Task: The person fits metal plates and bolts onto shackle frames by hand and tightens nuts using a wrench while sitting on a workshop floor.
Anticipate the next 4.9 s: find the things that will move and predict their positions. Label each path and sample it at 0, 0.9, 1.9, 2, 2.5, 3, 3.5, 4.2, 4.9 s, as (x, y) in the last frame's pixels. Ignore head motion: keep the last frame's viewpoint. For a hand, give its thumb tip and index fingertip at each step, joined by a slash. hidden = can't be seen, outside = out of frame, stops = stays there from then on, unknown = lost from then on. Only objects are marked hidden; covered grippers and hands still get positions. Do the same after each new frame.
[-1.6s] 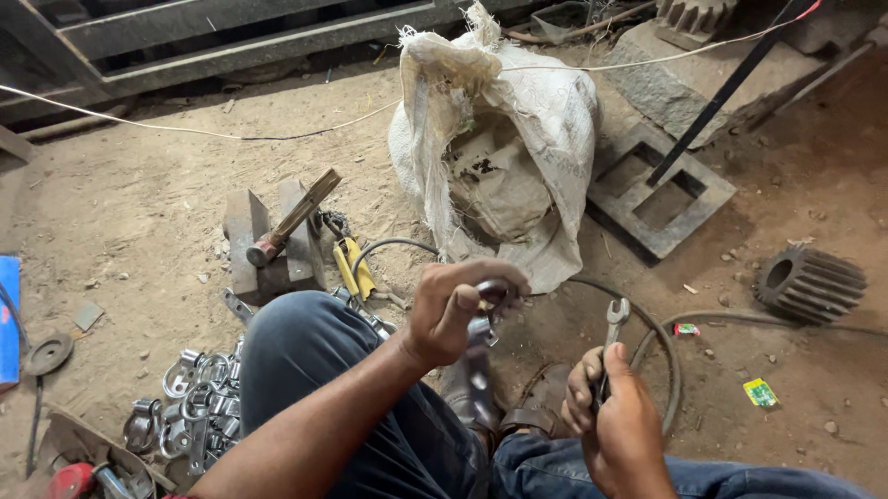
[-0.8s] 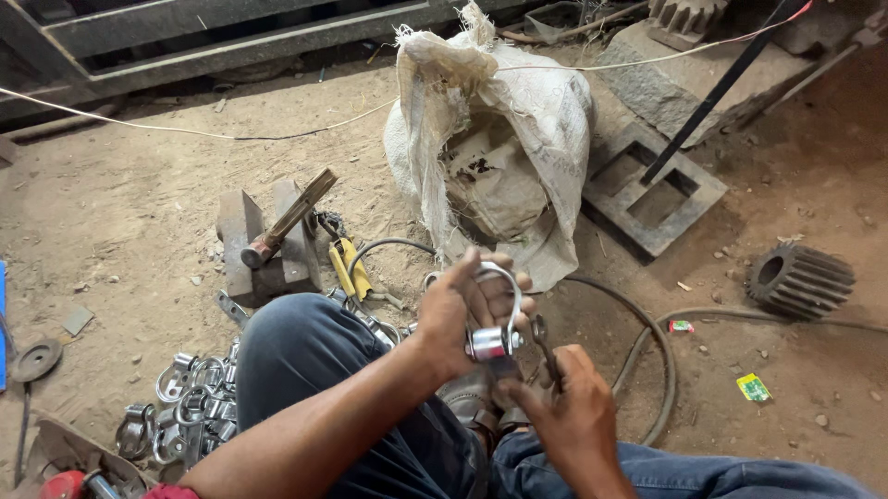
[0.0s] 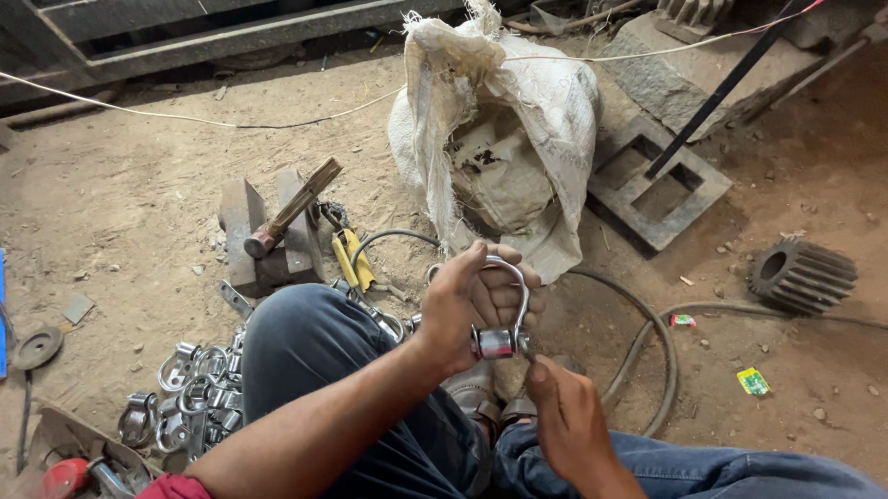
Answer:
steel open-end wrench: (544, 374) (547, 367) (602, 353) (597, 351) (513, 386) (581, 350) (545, 371) (571, 357) (541, 372)
chrome shackle with hinged plate: (495, 341) (490, 340) (479, 324) (480, 322) (481, 328) (509, 337) (489, 331) stops
left hand: (476, 243)/(514, 256) (476, 239)/(512, 253) (442, 235)/(502, 252) (442, 231)/(499, 251) (443, 231)/(500, 253) (481, 323)/(516, 294) (453, 251)/(522, 267) (453, 282)/(532, 288) (449, 252)/(523, 272)
right hand: (538, 367)/(534, 386) (553, 366)/(536, 363) (616, 336)/(591, 379) (610, 336)/(585, 378) (542, 347)/(514, 385) (603, 338)/(560, 361) (577, 342)/(546, 379) (601, 337)/(556, 369) (566, 349)/(509, 363)

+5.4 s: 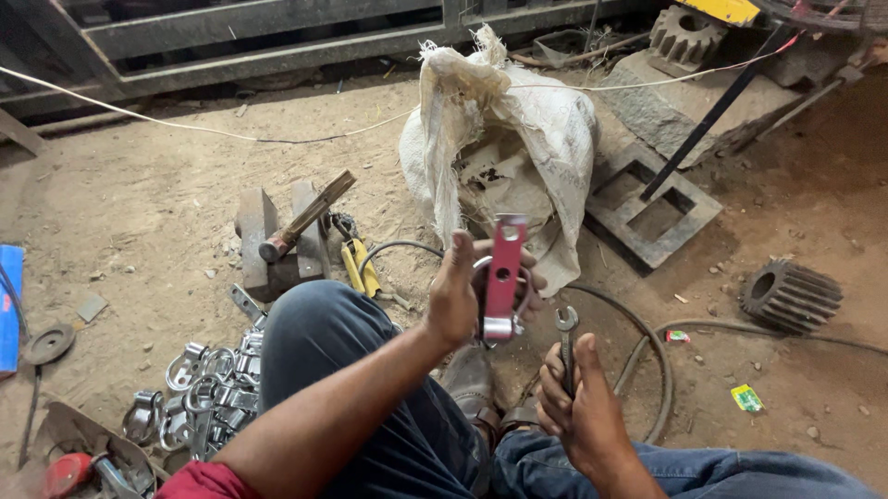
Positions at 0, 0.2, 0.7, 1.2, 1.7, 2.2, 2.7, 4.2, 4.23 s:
steel open-end wrench: (568, 356) (563, 355) (563, 356) (570, 357) (570, 356) (575, 350) (573, 353) (595, 334) (596, 337)
chrome shackle with hinged plate: (498, 323) (493, 325) (497, 332) (498, 325) (466, 288) (490, 319) (479, 293) (164, 364) (172, 361)
left hand: (459, 239)/(530, 270) (468, 256)/(529, 283) (476, 262)/(538, 287) (459, 246)/(532, 269) (422, 238)/(494, 235) (443, 217)/(518, 249) (420, 209)/(498, 229) (29, 366)/(100, 327) (41, 362)/(109, 327)
right hand: (595, 334)/(561, 375) (592, 333)/(553, 368) (593, 339)/(538, 357) (606, 334)/(560, 376) (605, 332)/(560, 373) (591, 340)/(543, 348) (606, 334)/(564, 371) (635, 321)/(578, 343) (635, 324)/(578, 347)

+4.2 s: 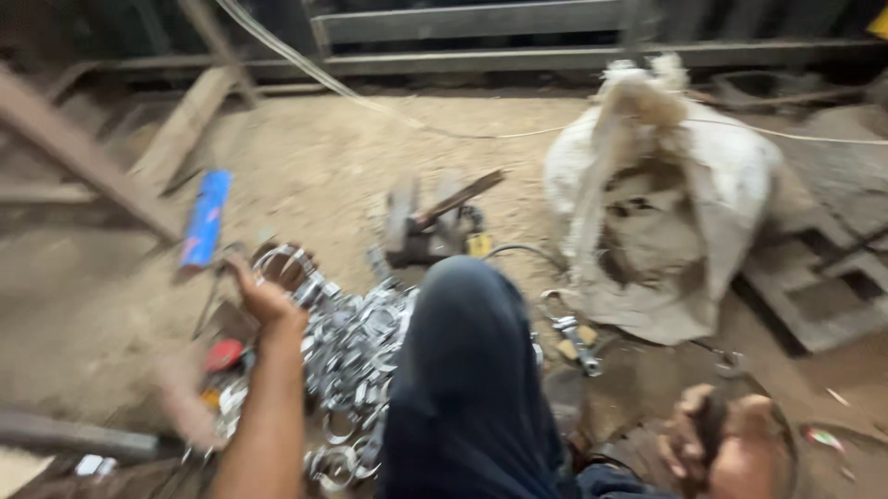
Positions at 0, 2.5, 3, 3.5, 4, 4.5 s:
steel open-end wrench: (717, 405) hidden hidden hidden (835, 375) (764, 417)
chrome shackle with hinged plate: hidden hidden hidden (648, 192) (736, 287) (735, 329)
left hand: (228, 256)/(275, 244) (610, 218)/(604, 210) (614, 222)/(609, 216) (643, 205)/(639, 201) (733, 296)/(731, 302) (748, 380)/(736, 360)

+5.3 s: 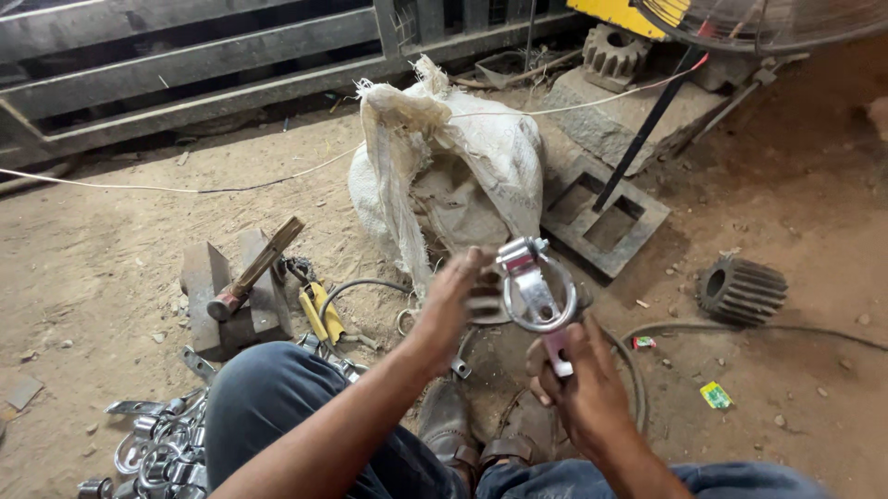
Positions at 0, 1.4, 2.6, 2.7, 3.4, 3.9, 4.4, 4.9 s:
steel open-end wrench: (580, 333) (549, 344) (544, 351) (545, 355) (554, 343) (532, 347) (534, 349) (563, 339)
chrome shackle with hinged plate: (527, 274) (507, 332) (497, 348) (498, 351) (492, 324) (499, 330) (494, 334) (497, 338)
left hand: (467, 253)/(495, 265) (494, 274)/(517, 317) (505, 308)/(512, 346) (512, 318)/(512, 357) (476, 279)/(496, 319) (470, 288)/(480, 325) (488, 286)/(503, 323) (500, 287)/(510, 331)
right hand: (571, 325)/(546, 318) (535, 333)/(537, 337) (523, 349)/(534, 352) (525, 355)/(535, 356) (536, 333)/(555, 352) (518, 334)/(525, 350) (514, 343)/(540, 358) (533, 338)/(555, 351)

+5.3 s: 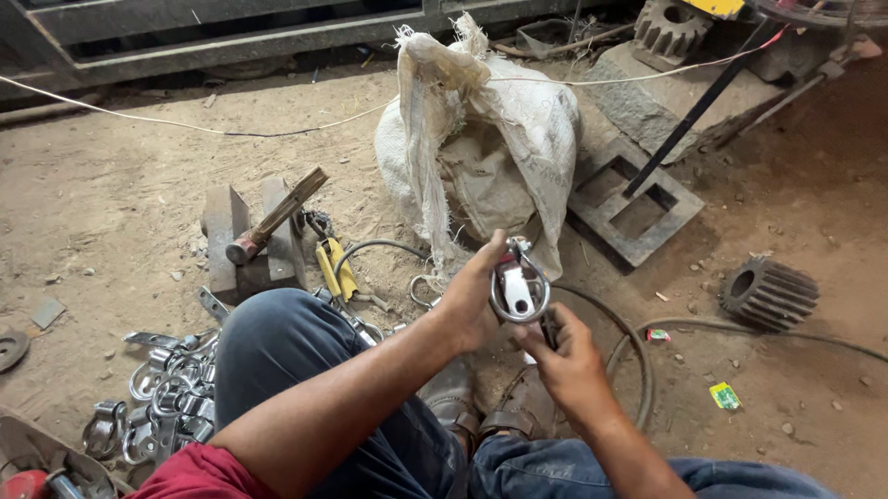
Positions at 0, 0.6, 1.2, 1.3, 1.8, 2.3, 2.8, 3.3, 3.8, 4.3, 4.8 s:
steel open-end wrench: (551, 334) (582, 316) (575, 315) (568, 317) (558, 328) (608, 310) (657, 313) (540, 346) (588, 335) (645, 276) (578, 297)
chrome shackle with hinged plate: (516, 274) (527, 299) (507, 274) (492, 264) (484, 260) (477, 274) (486, 284) (489, 290) (526, 298) (502, 240) (519, 238)
left hand: (499, 233)/(519, 254) (525, 343)/(561, 255) (517, 269)/(536, 219) (484, 225)/(515, 196) (427, 196)/(474, 177) (448, 198)/(475, 206) (465, 199)/(492, 213) (450, 207)/(482, 224) (513, 259)/(488, 284) (481, 213)/(479, 249) (489, 218)/(483, 260)
right hand: (515, 327)/(518, 321) (563, 316)/(548, 314) (557, 315)/(541, 311) (548, 317)/(537, 313) (534, 333)/(527, 317) (615, 307)/(597, 298) (610, 335)/(593, 330) (510, 349)/(524, 338) (563, 342)/(564, 355) (653, 280)/(627, 270) (573, 314)/(584, 316)

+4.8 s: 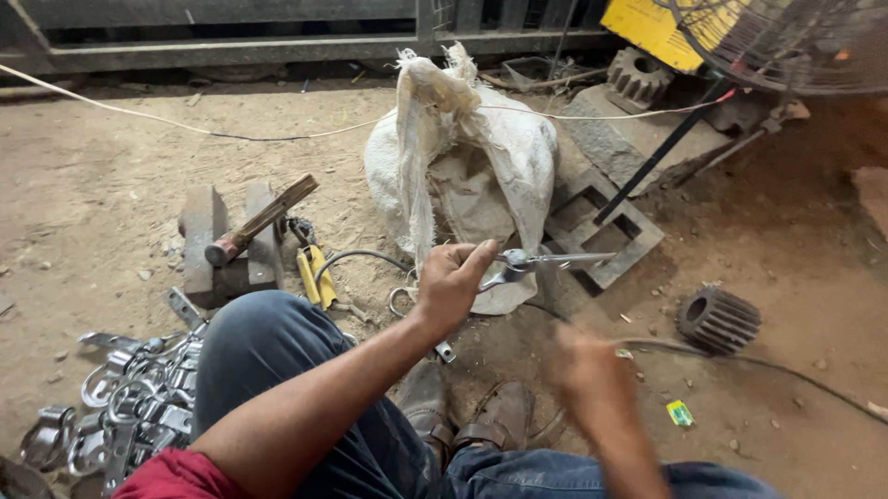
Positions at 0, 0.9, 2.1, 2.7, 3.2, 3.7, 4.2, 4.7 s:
steel open-end wrench: (566, 322) (780, 405) (560, 314) (650, 317) (766, 321) (659, 328) (650, 345) (564, 375)
chrome shackle with hinged plate: (515, 263) (531, 283) (523, 275) (534, 293) (519, 280) (545, 305) (542, 298) (551, 295)
left hand: (488, 243)/(480, 282) (504, 261)/(493, 297) (494, 252)/(489, 288) (504, 269)/(491, 303) (484, 251)/(480, 272) (502, 261)/(480, 287) (493, 267)/(504, 287) (519, 275)/(536, 300)
right hand: (561, 339)/(570, 341) (549, 354)/(561, 363) (562, 338)/(569, 353) (621, 350)/(624, 327) (689, 328)/(660, 327) (655, 310)/(643, 312) (600, 324)/(608, 338) (555, 351)/(574, 333)

